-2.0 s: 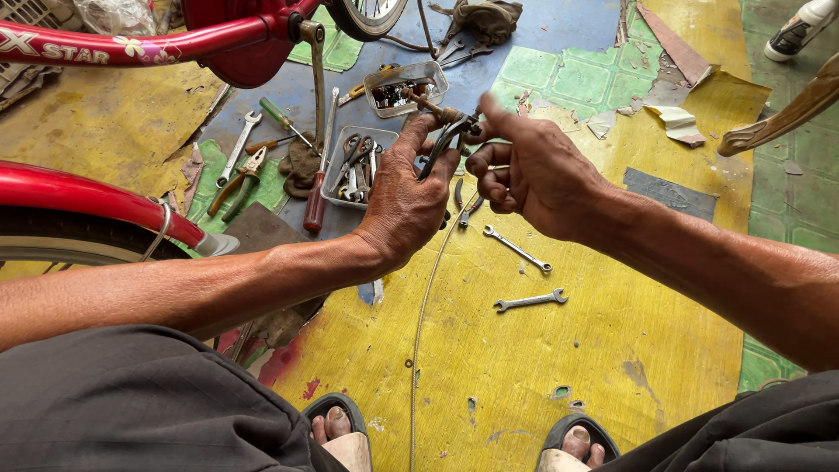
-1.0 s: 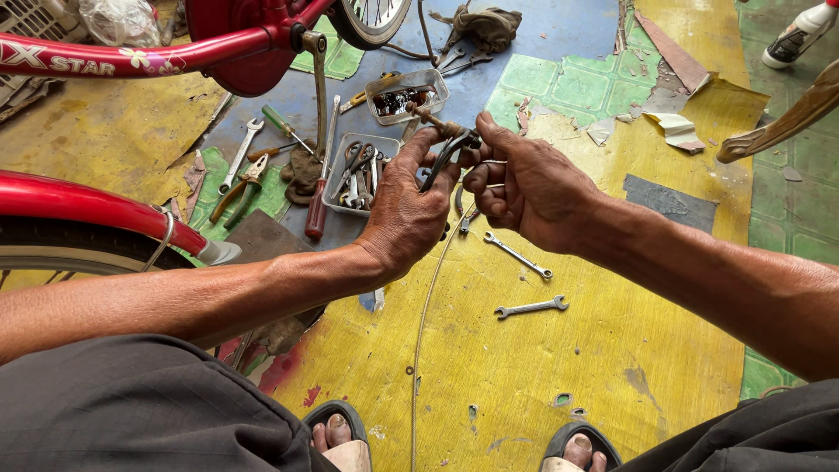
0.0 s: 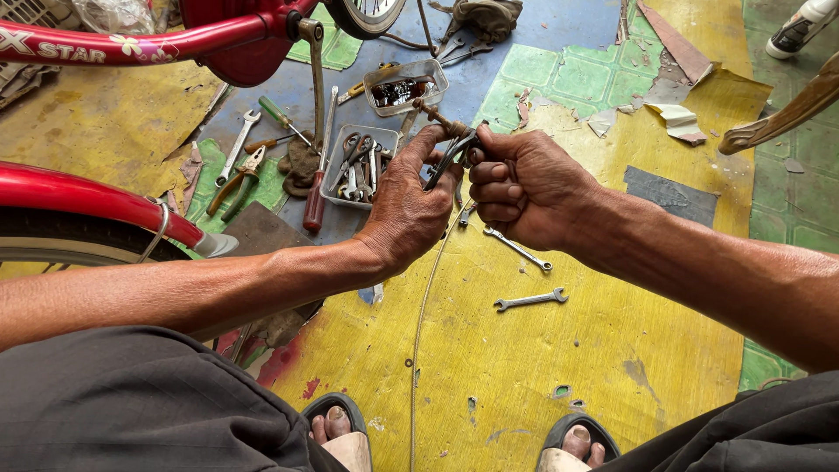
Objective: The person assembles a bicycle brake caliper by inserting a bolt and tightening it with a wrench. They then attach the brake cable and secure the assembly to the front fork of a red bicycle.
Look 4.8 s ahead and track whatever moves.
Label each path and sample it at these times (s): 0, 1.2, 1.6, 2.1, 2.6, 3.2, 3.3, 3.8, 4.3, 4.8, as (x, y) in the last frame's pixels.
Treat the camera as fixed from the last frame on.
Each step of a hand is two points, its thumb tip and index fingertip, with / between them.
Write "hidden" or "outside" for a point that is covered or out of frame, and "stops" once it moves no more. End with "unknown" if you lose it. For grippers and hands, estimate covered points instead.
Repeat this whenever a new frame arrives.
bicycle brake caliper: (454, 148) (442, 142) (439, 130) (460, 144) (455, 147) (456, 144) (451, 154) (432, 142) (459, 121) (478, 70)
open-end wrench: (530, 300) hidden (479, 123) (494, 136) (483, 148) (484, 141) (482, 154) (487, 241) (493, 336) (493, 336)
left hand: (459, 162)/(464, 128) (454, 156)/(458, 129) (450, 153)/(451, 123) (469, 170)/(475, 157) (457, 174)/(461, 172) (463, 161)/(465, 170) (456, 171)/(456, 176) (439, 142)/(438, 152) (418, 78)/(455, 117) (397, 44)/(431, 113)
right hand: (480, 125)/(483, 152) (510, 267)/(514, 264) (502, 138)/(500, 131) (501, 145)/(504, 137) (489, 157)/(491, 158) (495, 147)/(498, 149) (493, 156)/(496, 156) (509, 212)/(516, 218) (510, 117)/(481, 113) (514, 50)/(521, 67)

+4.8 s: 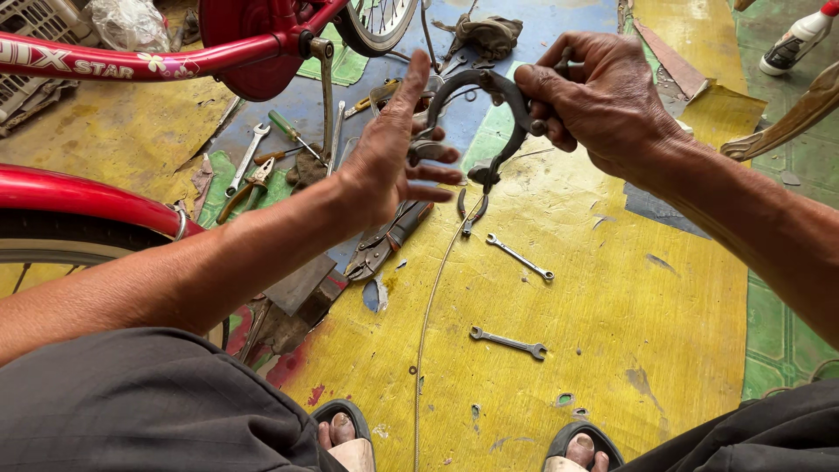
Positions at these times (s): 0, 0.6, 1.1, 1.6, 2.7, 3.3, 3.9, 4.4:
bicycle brake caliper: (488, 89) (461, 79) (481, 65) (450, 57) (262, 111) (314, 174) (282, 227) (267, 257)
left hand: (413, 66)/(442, 130) (469, 167)/(431, 137) (481, 159)/(449, 107) (465, 144)/(428, 74) (333, 171)/(254, 109) (372, 212)/(304, 122) (330, 262)/(280, 184) (315, 290)/(257, 218)
right hand: (523, 71)/(529, 87) (496, 75)/(507, 73) (561, 23)/(515, 31) (510, 15)/(502, 39) (285, 39)/(301, 54) (325, 110)/(347, 128) (301, 155)/(317, 180) (501, 271)/(507, 258)

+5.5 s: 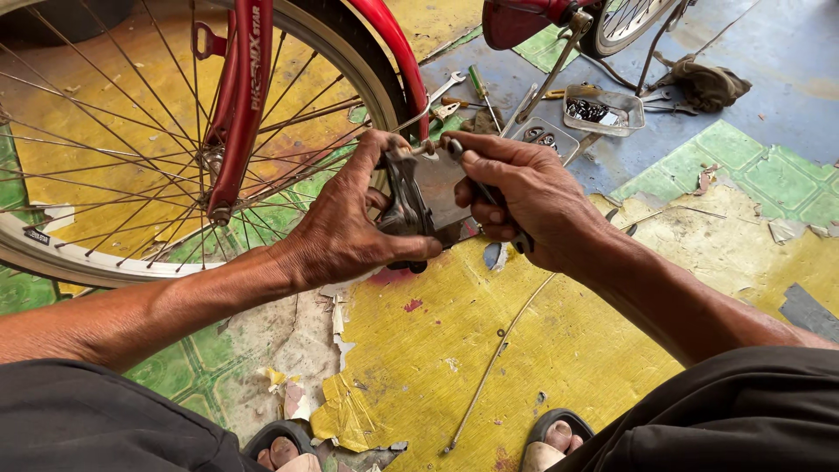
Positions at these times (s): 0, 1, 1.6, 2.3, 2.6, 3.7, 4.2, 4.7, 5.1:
bicycle brake caliper: (406, 197) (416, 206) (415, 193) (420, 193) (416, 187) (411, 187) (408, 186) (411, 190) (405, 163)
open-end wrench: (489, 195) (521, 187) (524, 169) (514, 185) (514, 169) (512, 164) (516, 143) (517, 161) (516, 131)
left hand: (435, 251)/(412, 149) (391, 184)/(438, 214) (429, 245)/(428, 178) (428, 256)/(429, 155) (431, 255)/(425, 147) (428, 254)/(414, 135) (431, 253)/(416, 131) (430, 252)/(420, 142) (435, 233)/(406, 101)
right hand: (473, 155)/(447, 131) (479, 178)/(467, 144) (497, 184)/(486, 167) (484, 131)/(483, 179) (482, 128)/(473, 167) (473, 122)/(476, 157) (473, 130)/(476, 148) (476, 125)/(474, 156) (470, 117)/(473, 121)

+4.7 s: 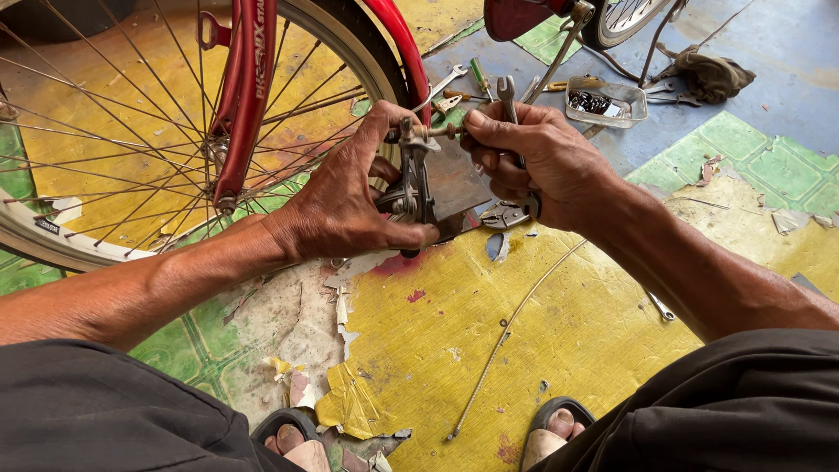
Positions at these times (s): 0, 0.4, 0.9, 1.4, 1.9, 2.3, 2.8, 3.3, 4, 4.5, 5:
bicycle brake caliper: (414, 177) (409, 151) (411, 158) (409, 158) (407, 159) (408, 170) (410, 166) (409, 171) (403, 172) stops
open-end wrench: (518, 144) (517, 115) (514, 128) (517, 126) (510, 123) (478, 178) (502, 128) (499, 119) (498, 157) (497, 132) (484, 107)
small rusty nut: hidden hidden hidden (461, 120) (459, 153) (458, 173) (457, 192) stops
rusty metal spacer: hidden hidden hidden hidden hidden (435, 133) (438, 133) (438, 134) (455, 168) (463, 187) (463, 187)
left hand: (433, 237)/(423, 130) (438, 219)/(409, 90) (436, 229)/(413, 112) (437, 225)/(415, 114) (435, 218)/(419, 122) (431, 228)/(413, 128) (433, 227)/(414, 134) (432, 227)/(389, 117) (427, 231)/(406, 131) (424, 237)/(408, 142) (426, 235)/(407, 134)
right hand: (478, 113)/(476, 143) (472, 104)/(475, 109) (471, 104)/(471, 134) (471, 105)/(471, 127) (475, 145)/(474, 145) (456, 189)/(453, 183) (454, 138)/(440, 125) (445, 142)/(435, 126) (464, 175)/(462, 173) (465, 138)/(461, 154) (436, 134)/(432, 135)

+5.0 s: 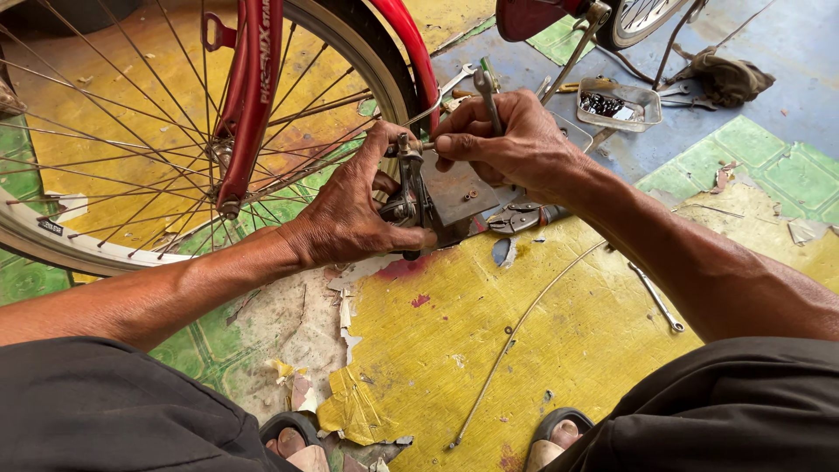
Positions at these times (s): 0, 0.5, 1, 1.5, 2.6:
bicycle brake caliper: (410, 184) (409, 167) (402, 182) (402, 206) (453, 275)
open-end wrench: (494, 115) (510, 105) (500, 174) (494, 156) (469, 236)
left hand: (433, 245)/(415, 141) (436, 232)/(382, 107) (426, 236)/(400, 127) (417, 258)/(406, 167) (431, 231)/(423, 215)
right hand: (444, 142)/(440, 142) (458, 126)/(463, 129) (477, 190)/(482, 188) (468, 171)/(467, 177) (450, 259)/(464, 259)

